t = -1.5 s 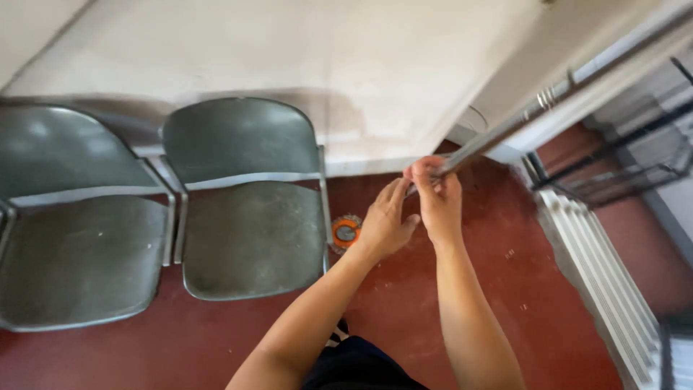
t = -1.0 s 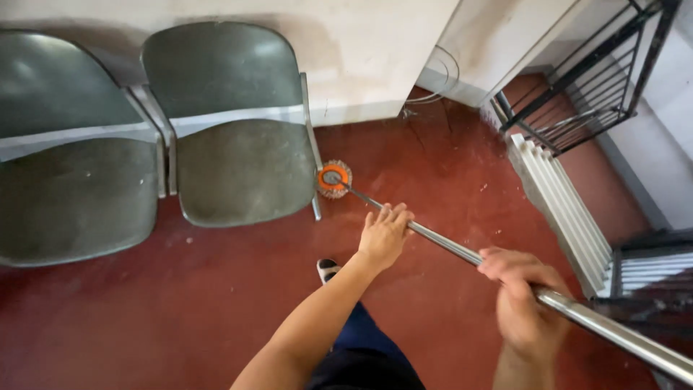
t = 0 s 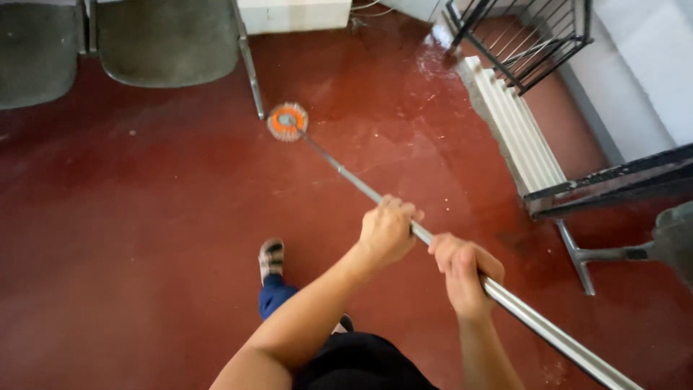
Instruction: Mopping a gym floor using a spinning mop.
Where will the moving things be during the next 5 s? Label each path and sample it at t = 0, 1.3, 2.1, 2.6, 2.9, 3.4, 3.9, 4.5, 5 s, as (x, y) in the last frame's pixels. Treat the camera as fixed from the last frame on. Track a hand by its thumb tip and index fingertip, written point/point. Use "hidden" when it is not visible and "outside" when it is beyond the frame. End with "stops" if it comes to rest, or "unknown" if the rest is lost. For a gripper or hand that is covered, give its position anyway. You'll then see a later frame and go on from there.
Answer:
spin mop with orange head and metal handle: (371, 194) (431, 201) (366, 273) (261, 216) (204, 221) (264, 197) (261, 210) (176, 216) (169, 193)
left hand: (416, 223)/(407, 225) (450, 231)/(444, 230) (351, 239)/(347, 240) (235, 245)/(223, 223) (216, 236)/(213, 221) (255, 243)/(257, 231) (317, 240)/(310, 210) (264, 239)/(246, 238) (240, 214)/(227, 218)
right hand: (464, 249)/(453, 280) outside outside (272, 237)/(279, 256) (220, 252)/(230, 276) (274, 213)/(269, 220) (330, 298)/(315, 267) outside/(231, 357) (286, 357)/(282, 362)

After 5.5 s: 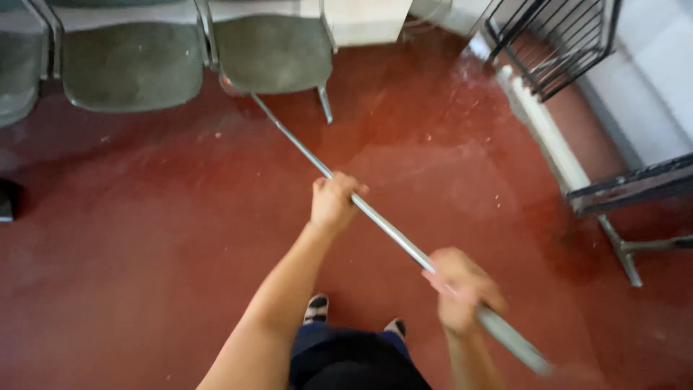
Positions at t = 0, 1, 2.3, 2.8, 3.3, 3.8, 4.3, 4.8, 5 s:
spin mop with orange head and metal handle: (326, 172) (234, 175) (310, 203) outside outside (67, 144) (200, 156) (41, 145) outside
left hand: (364, 201)/(360, 197) (276, 192)/(268, 199) (354, 209)/(347, 218) (138, 190)/(132, 195) (6, 183)/outside (193, 177)/(189, 171) (267, 194)/(263, 188) (148, 182)/(141, 177) (77, 173)/(68, 169)
right hand: (472, 304)/(464, 307) (316, 290)/(326, 299) outside/(495, 387) (20, 353)/(86, 361) outside (27, 329)/(58, 367) (205, 350)/(232, 356) (78, 313)/(99, 323) outside/(22, 302)

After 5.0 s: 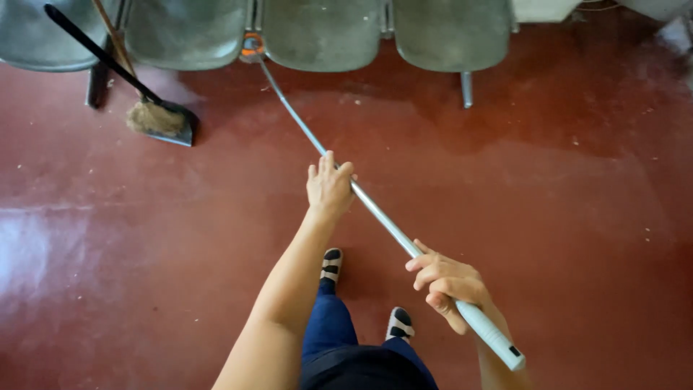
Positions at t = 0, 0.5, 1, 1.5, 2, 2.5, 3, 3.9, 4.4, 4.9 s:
spin mop with orange head and metal handle: (321, 149) (212, 110) (210, 108) (411, 170) (531, 211) (471, 227) (417, 211) (566, 244) (450, 206) (690, 321)
left hand: (353, 178)/(347, 174) (260, 142)/(250, 140) (265, 140)/(258, 136) (436, 214)/(436, 196) (550, 253)/(534, 241) (502, 238)/(482, 240) (448, 220)/(440, 216) (647, 299)/(604, 285) (471, 225)/(463, 219) outside
right hand: (423, 295)/(437, 304) (298, 196)/(304, 202) (301, 207)/(305, 210) (539, 353)/(536, 360) outside outside (627, 366)/(603, 359) outside outside outside

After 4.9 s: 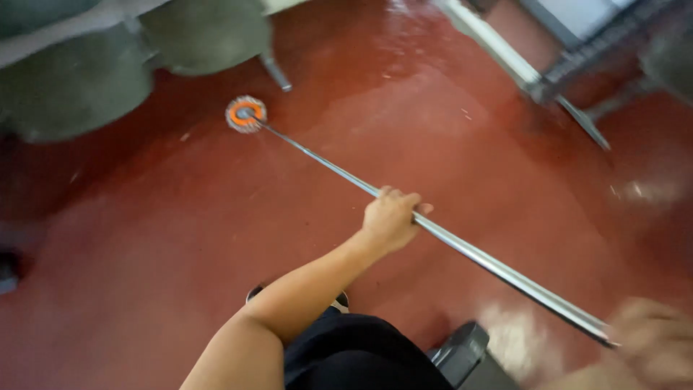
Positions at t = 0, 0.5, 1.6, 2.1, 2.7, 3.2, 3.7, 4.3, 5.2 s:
spin mop with orange head and metal handle: (370, 190) (438, 183) (434, 189) (397, 206) (363, 117) (361, 134) (368, 183) (289, 289) (398, 178)
left hand: (414, 216)/(410, 213) (442, 209)/(431, 195) (435, 257)/(433, 245) (423, 303)/(397, 287) (369, 182)/(359, 176) (366, 194)/(360, 190) (362, 248)/(364, 236) outside/(257, 375) (325, 214)/(357, 195)
right hand: (643, 361)/(640, 378) (487, 314)/(491, 326) (416, 279)/(410, 286) outside (291, 193)/(289, 199) (279, 190)/(274, 198) (290, 243)/(282, 261) outside (351, 233)/(345, 246)

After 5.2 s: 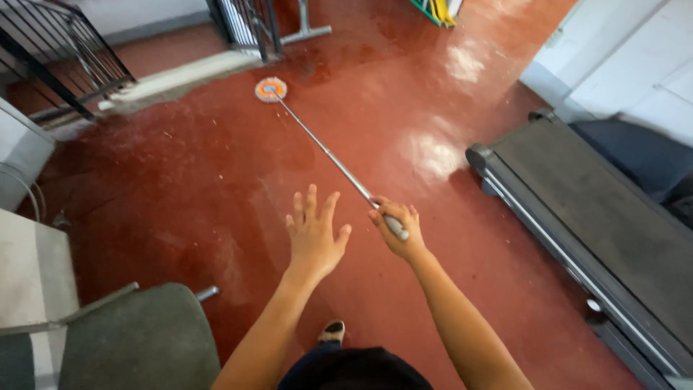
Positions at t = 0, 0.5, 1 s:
spin mop with orange head and metal handle: (330, 156) (430, 228) (447, 222)
left hand: (348, 232)/(337, 197) (492, 277)/(495, 253) (539, 286)/(525, 280)
right hand: (369, 212)/(379, 221) (522, 311)/(527, 312) outside

